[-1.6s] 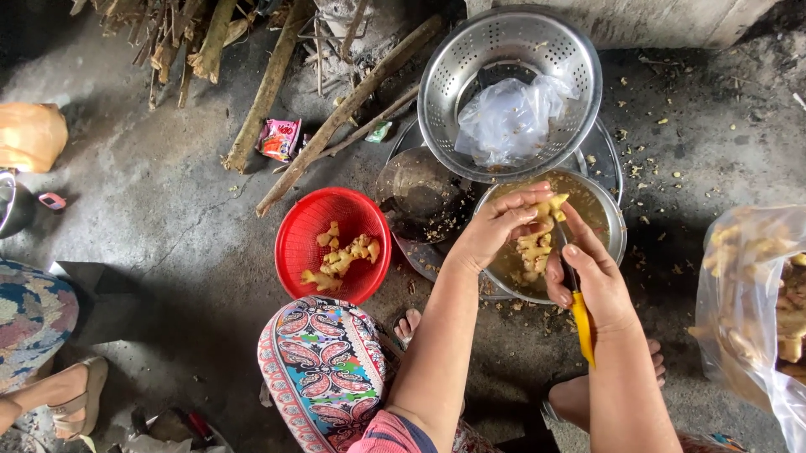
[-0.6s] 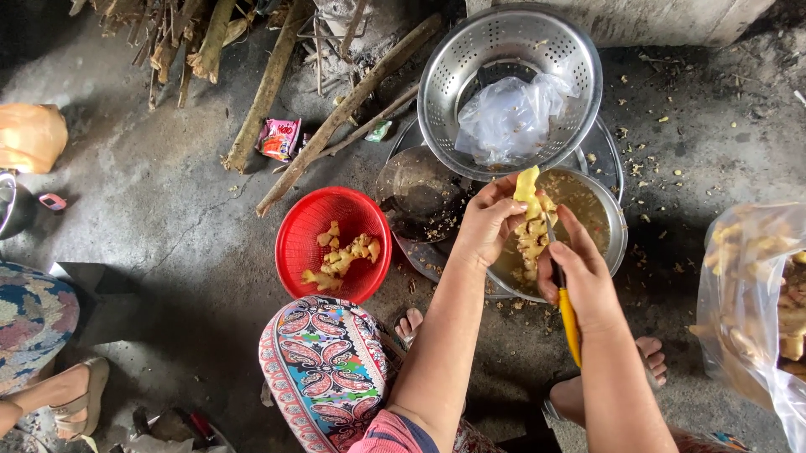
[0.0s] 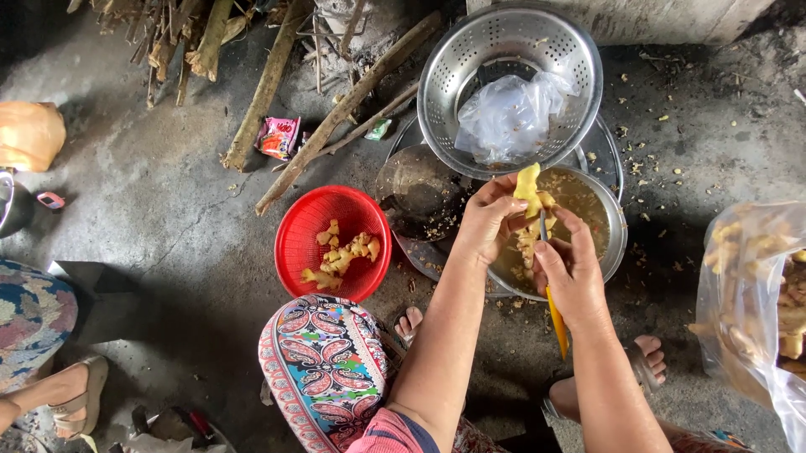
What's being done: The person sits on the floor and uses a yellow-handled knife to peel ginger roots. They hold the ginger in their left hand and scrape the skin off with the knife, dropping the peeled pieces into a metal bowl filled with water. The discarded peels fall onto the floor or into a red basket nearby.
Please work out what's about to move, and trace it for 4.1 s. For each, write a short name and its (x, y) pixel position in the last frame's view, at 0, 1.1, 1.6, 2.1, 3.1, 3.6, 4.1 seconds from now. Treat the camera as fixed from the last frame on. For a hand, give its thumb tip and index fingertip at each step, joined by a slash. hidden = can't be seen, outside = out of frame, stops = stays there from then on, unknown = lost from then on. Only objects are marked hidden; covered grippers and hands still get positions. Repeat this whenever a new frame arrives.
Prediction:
yellow-handled knife: (550, 287) (555, 288) (562, 283) (568, 283) (551, 276) (554, 275) (565, 285)
small peeled ginger piece: (530, 190) (531, 202) (553, 213) (545, 217) (529, 210) (530, 204) (504, 202)
left hand: (528, 204)/(522, 179) (526, 221)/(517, 193) (551, 227)/(545, 202) (557, 212)/(546, 210) (539, 216)/(527, 210) (537, 221)/(529, 215) (512, 204)/(498, 196)
right hand: (543, 241)/(554, 209) (556, 236)/(562, 209) (562, 233)/(569, 207) (564, 236)/(565, 210) (545, 230)/(543, 214) (550, 229)/(547, 214) (557, 241)/(552, 216)

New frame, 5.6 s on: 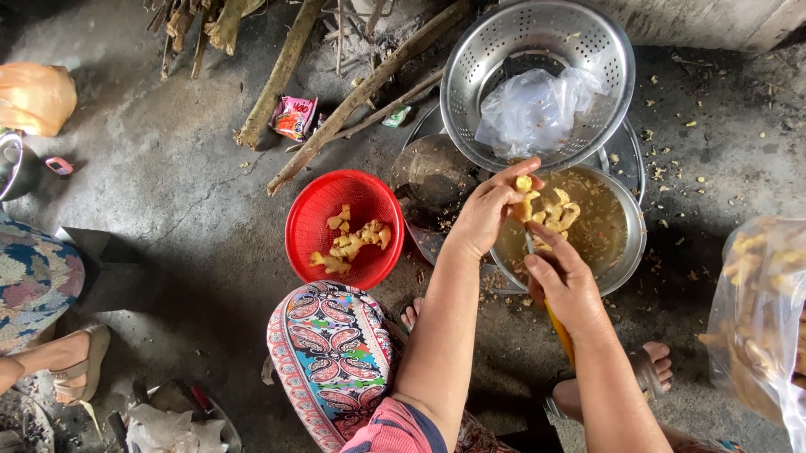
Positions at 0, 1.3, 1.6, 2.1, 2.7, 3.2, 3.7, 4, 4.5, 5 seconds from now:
yellow-handled knife: (548, 299) (547, 299) (548, 299) (547, 301) (543, 298) (543, 300) (599, 288) (582, 294) (577, 293) (598, 296)
small peeled ginger piece: (524, 198) (526, 205) (528, 212) (526, 219) (529, 224) (533, 219) (531, 227) (526, 202) (543, 193) (560, 207)
left hand: (517, 199)/(534, 163) (537, 183)/(528, 191) (536, 189)/(528, 200) (530, 198)/(530, 205) (532, 208)/(536, 212) (535, 206)/(539, 213) (544, 207)/(541, 215) (530, 180)/(526, 196) (562, 193)/(547, 181) (571, 212)/(567, 198)
right hand: (535, 255)/(536, 224) (534, 264)/(537, 221) (535, 262)/(532, 230) (529, 275)/(527, 238) (527, 269)/(526, 244) (532, 255)/(532, 237) (604, 242)/(601, 223) (580, 250)/(583, 217) (582, 246)/(582, 212) (611, 243)/(607, 207)

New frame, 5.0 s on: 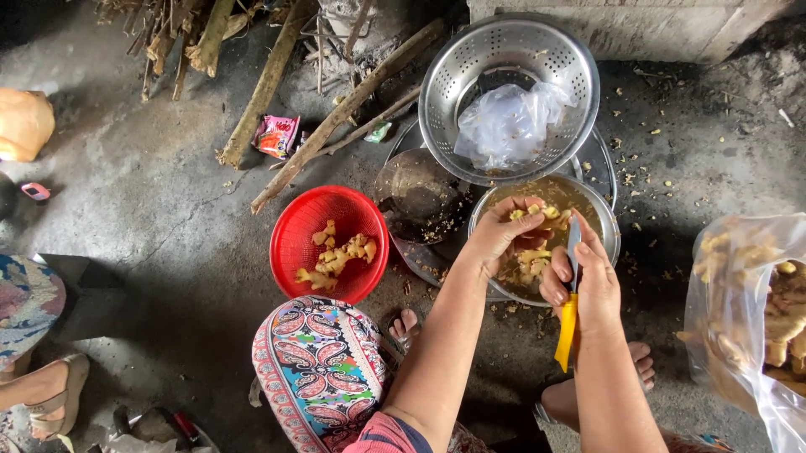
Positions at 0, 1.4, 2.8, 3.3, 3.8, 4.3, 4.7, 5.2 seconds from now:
yellow-handled knife: (573, 296) (569, 291) (561, 301) (553, 300) (537, 304) stops
small peeled ginger piece: (534, 213) (545, 220) (519, 202) (520, 190) (525, 201) (526, 206) stops
left hand: (544, 217)/(540, 204) (544, 227)/(538, 207) (523, 203)/(521, 191) (527, 195)/(519, 177) (531, 197)/(532, 184) (528, 201)/(529, 192) (532, 203)/(531, 194) (526, 205)/(526, 199)
right hand: (581, 244)/(576, 211) (578, 244)/(584, 213) (557, 252)/(563, 209) (543, 258)/(558, 218) (522, 267)/(519, 238) (515, 265)/(534, 224) (522, 268)/(524, 225) (519, 269)/(519, 228)

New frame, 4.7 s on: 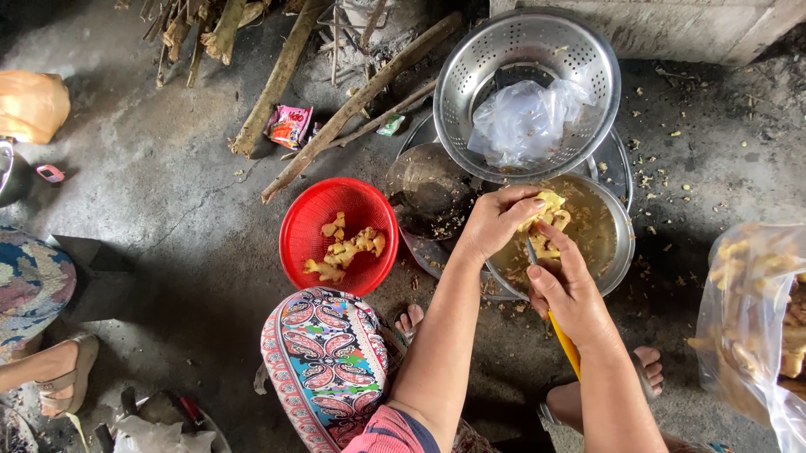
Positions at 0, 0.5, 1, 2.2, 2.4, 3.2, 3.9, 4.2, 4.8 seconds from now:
left hand: (548, 204)/(547, 194) (542, 206)/(542, 199) (544, 195)/(543, 186) (530, 196)/(549, 205) (527, 192)/(557, 203) (525, 186)/(550, 192) (534, 190)/(558, 194) (535, 189)/(552, 191) (541, 200)/(555, 196)

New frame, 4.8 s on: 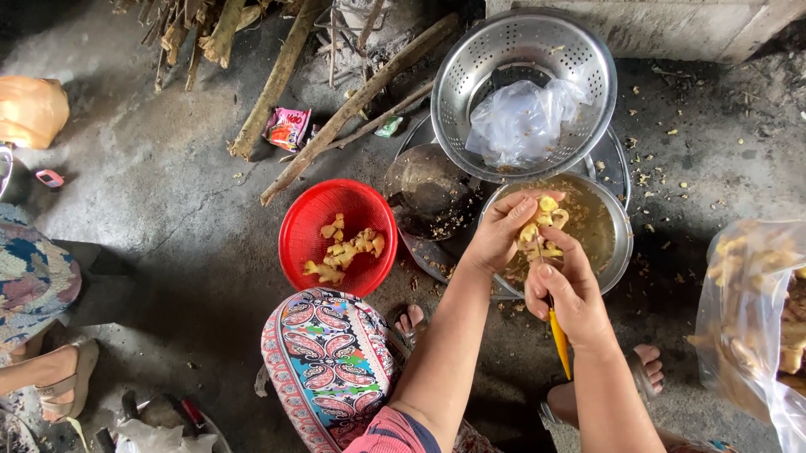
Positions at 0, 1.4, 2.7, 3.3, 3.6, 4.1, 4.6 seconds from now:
yellow-handled knife: (552, 308) (587, 291) (571, 302) stops
small peeled ginger piece: (539, 218) (369, 236) (379, 243) stops
large branched ginger root: (544, 245) (544, 245) (553, 232) (553, 230) (551, 217) (559, 212) (562, 215)
left hand: (537, 196)/(551, 192) (371, 242)/(373, 238) (558, 254)/(541, 250) (540, 250)/(531, 237) (542, 240)/(536, 213) (544, 239)/(542, 208) (557, 218)/(558, 197)
right hand: (543, 266)/(541, 230) (586, 260)/(580, 262) (565, 266)/(560, 259) (573, 264)/(577, 249) (569, 262)/(577, 238) (571, 262)/(581, 240) (559, 268)/(576, 241)

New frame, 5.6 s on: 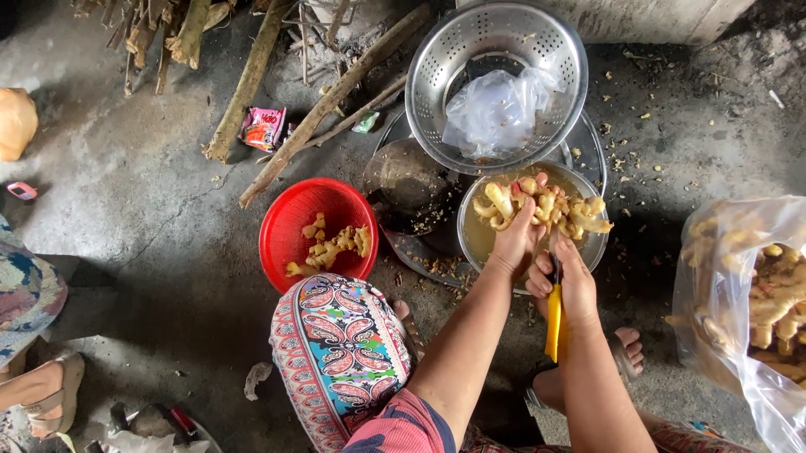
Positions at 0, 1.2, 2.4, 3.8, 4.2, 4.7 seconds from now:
yellow-handled knife: (555, 289) (548, 287) (549, 295) (575, 276) (544, 285) (549, 303)
large branched ginger root: (544, 209) (540, 225) (520, 239) (533, 233) (533, 233) hidden
left hand: (532, 201)/(529, 190) (530, 218)/(526, 215) (509, 233)/(515, 238) (528, 212)/(538, 207) (516, 226)/(535, 204) (525, 239)/(523, 243)
right hand: (557, 242)/(548, 228) (551, 248)/(553, 256) (543, 256)/(548, 273) (582, 239)/(588, 235) (552, 242)/(561, 203) (549, 259)/(547, 211)

